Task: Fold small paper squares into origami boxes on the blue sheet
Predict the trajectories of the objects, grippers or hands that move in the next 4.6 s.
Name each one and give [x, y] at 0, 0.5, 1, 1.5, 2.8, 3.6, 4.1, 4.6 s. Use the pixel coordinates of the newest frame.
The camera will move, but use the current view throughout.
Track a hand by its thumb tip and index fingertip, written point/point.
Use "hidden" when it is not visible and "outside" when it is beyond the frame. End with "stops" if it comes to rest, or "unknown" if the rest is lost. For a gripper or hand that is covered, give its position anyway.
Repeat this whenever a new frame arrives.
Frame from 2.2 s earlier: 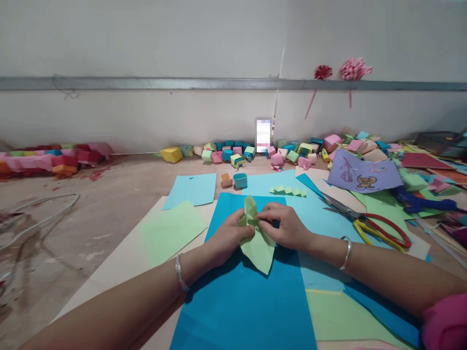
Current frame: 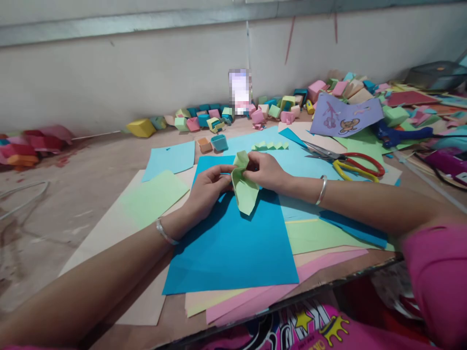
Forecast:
light green origami paper: [244, 185] [246, 193] [239, 200] [235, 194] [238, 210] [240, 211] [238, 214] [238, 222]
left hand: [239, 176]/[240, 170] [238, 178]/[232, 179] [237, 178]/[233, 181] [229, 175]/[226, 176] [226, 189]/[233, 188] [229, 190]/[233, 191] [229, 190]/[236, 186] [236, 198]/[250, 186]
right hand: [244, 174]/[248, 171] [238, 175]/[241, 176] [238, 179]/[240, 181] [239, 174]/[238, 173] [248, 182]/[242, 187] [246, 184]/[240, 187] [241, 183]/[247, 193] [244, 186]/[250, 199]

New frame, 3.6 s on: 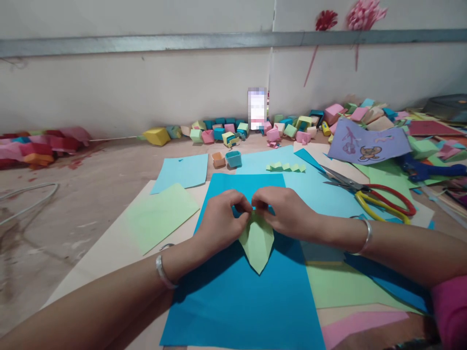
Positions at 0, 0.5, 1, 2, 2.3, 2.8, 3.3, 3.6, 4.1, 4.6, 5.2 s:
light green origami paper: [257, 241] [255, 246] [255, 256] [253, 206] [241, 185] [252, 189] [242, 190] [248, 194] [251, 194] [256, 195] [256, 194]
left hand: [245, 215]/[250, 216] [246, 216]/[253, 212] [252, 226]/[269, 214] [245, 207]/[253, 204] [244, 198]/[239, 189] [246, 197]/[236, 201] [239, 199]/[238, 189] [247, 203]/[252, 196] [249, 203]/[253, 196] [245, 203]/[243, 201] [248, 198]/[251, 192]
right hand: [264, 209]/[258, 213] [260, 210]/[264, 220] [265, 215]/[269, 229] [260, 193]/[256, 188] [249, 197]/[257, 175] [255, 200]/[252, 191] [251, 206]/[253, 196] [253, 203]/[250, 202] [254, 201]/[256, 190] [261, 194]/[259, 194] [261, 195]/[255, 193]

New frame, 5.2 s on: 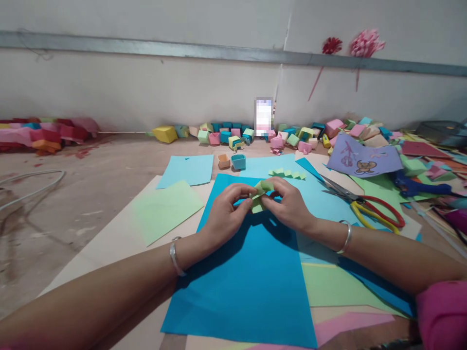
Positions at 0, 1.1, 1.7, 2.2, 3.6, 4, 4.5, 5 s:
light green origami paper: [260, 195] [261, 201] [266, 207] [265, 207] [258, 204] [266, 212] [263, 220] [261, 219]
left hand: [253, 198]/[256, 194] [259, 201]/[261, 190] [259, 201]/[254, 200] [260, 199]/[266, 196] [257, 194]/[260, 196] [263, 200]/[267, 209] [260, 211]/[260, 214] [259, 211]/[258, 214]
right hand: [264, 197]/[259, 194] [263, 198]/[256, 193] [268, 195]/[271, 200] [270, 197]/[263, 196] [269, 201]/[264, 199] [273, 202]/[273, 207] [266, 209]/[266, 212] [271, 213]/[263, 205]

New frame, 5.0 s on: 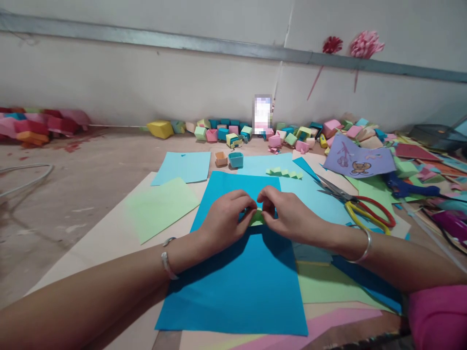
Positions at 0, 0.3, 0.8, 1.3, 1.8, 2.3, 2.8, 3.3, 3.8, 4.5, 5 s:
light green origami paper: [257, 218] [255, 221] [254, 222] [251, 224] [256, 227] [254, 225] [255, 222] [252, 219] [256, 224] [260, 226] [252, 208]
left hand: [255, 210]/[255, 213] [255, 212]/[254, 214] [251, 212]/[253, 215] [248, 212]/[256, 207] [252, 215]/[254, 215] [245, 218]/[245, 223] [254, 218]/[265, 197] [255, 192]/[266, 222] [261, 196]/[268, 239] [264, 199]/[270, 232] [252, 191]/[261, 216]
right hand: [267, 212]/[259, 204] [266, 214]/[260, 206] [264, 217]/[259, 210] [263, 212]/[261, 208] [266, 219]/[268, 224] [266, 221]/[266, 228] [268, 213]/[269, 222] [260, 211]/[263, 215] [258, 213]/[264, 220] [259, 214]/[268, 223] [264, 197]/[256, 194]

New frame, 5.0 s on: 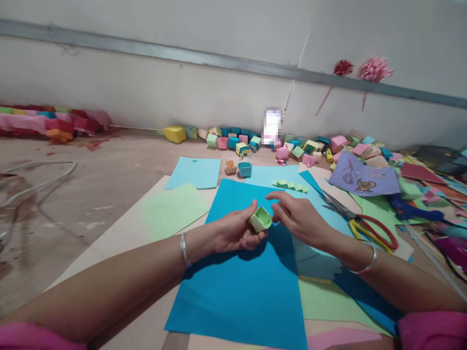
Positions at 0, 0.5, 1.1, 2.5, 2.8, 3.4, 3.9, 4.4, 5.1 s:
light green origami paper: [260, 220] [256, 216] [264, 200] [260, 174] stops
light blue paper square: [195, 173] [195, 173] [195, 173] [193, 175] [191, 165] [273, 186] [270, 198] [273, 196] [270, 214]
left hand: [261, 203]/[268, 228] [256, 199]/[262, 222] [256, 198]/[270, 219] [274, 248]/[280, 249] [274, 248]/[280, 250] [257, 197]/[252, 195] [250, 189]/[244, 190] [244, 191]/[244, 185] [251, 191]/[247, 185]
right hand: [272, 211]/[265, 206] [267, 220]/[258, 221] [267, 207]/[266, 215] [212, 188]/[213, 192] [218, 161]/[216, 165] [306, 202]/[308, 203] [298, 211]/[303, 212] [306, 202]/[302, 198] [301, 213]/[297, 206]

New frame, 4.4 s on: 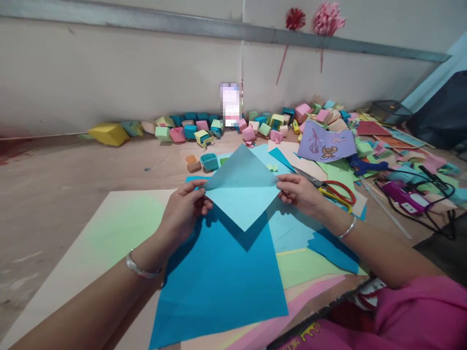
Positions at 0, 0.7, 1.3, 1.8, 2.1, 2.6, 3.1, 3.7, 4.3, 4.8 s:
light blue paper square: [243, 188] [243, 207] [240, 208] [248, 204] [247, 197] [252, 212] [251, 207] [248, 213] [250, 212] [250, 210]
left hand: [209, 191]/[209, 184] [215, 190]/[211, 184] [209, 187]/[207, 194] [214, 210]/[231, 189] [221, 203]/[223, 202] [237, 216]/[233, 206] [235, 217]/[230, 209] [223, 226]/[221, 228] [239, 240]/[257, 233] [249, 247]/[263, 229]
right hand: [275, 186]/[272, 182] [272, 198]/[268, 191] [270, 196]/[271, 196] [278, 190]/[271, 186] [273, 191]/[269, 197] [267, 203]/[271, 209] [268, 198]/[269, 204] [263, 206]/[269, 204] [263, 207]/[266, 203] [272, 213]/[272, 214]

